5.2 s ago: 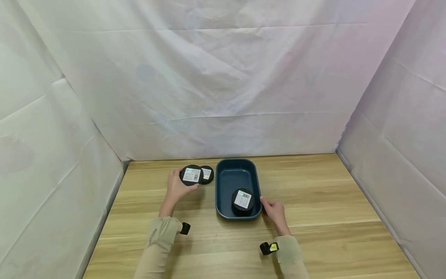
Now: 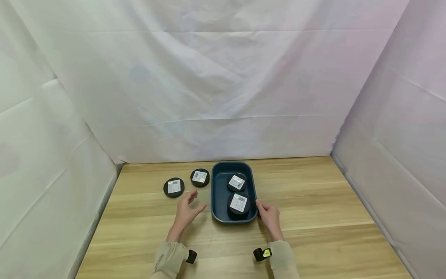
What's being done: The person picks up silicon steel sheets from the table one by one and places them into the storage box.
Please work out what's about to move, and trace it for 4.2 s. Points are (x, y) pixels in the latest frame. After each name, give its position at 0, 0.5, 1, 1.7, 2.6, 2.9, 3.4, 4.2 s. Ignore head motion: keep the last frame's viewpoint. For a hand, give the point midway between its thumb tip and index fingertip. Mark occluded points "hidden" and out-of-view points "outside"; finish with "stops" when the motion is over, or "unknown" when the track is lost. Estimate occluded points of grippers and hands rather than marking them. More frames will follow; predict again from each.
black round steel sheet with white label: (174, 188) (174, 188) (174, 188) (174, 188) (173, 187) (173, 186) (174, 183) (183, 164)
left hand: (200, 199) (189, 199) (174, 204) (165, 196) (171, 191) (171, 190) (172, 187) (181, 168)

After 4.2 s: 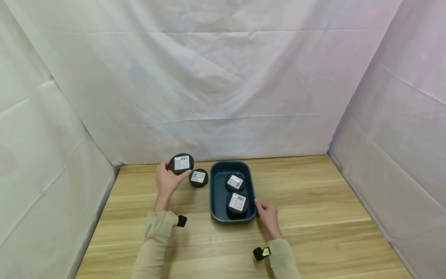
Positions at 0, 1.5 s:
black round steel sheet with white label: (182, 164) (220, 161)
left hand: (180, 168) (218, 164)

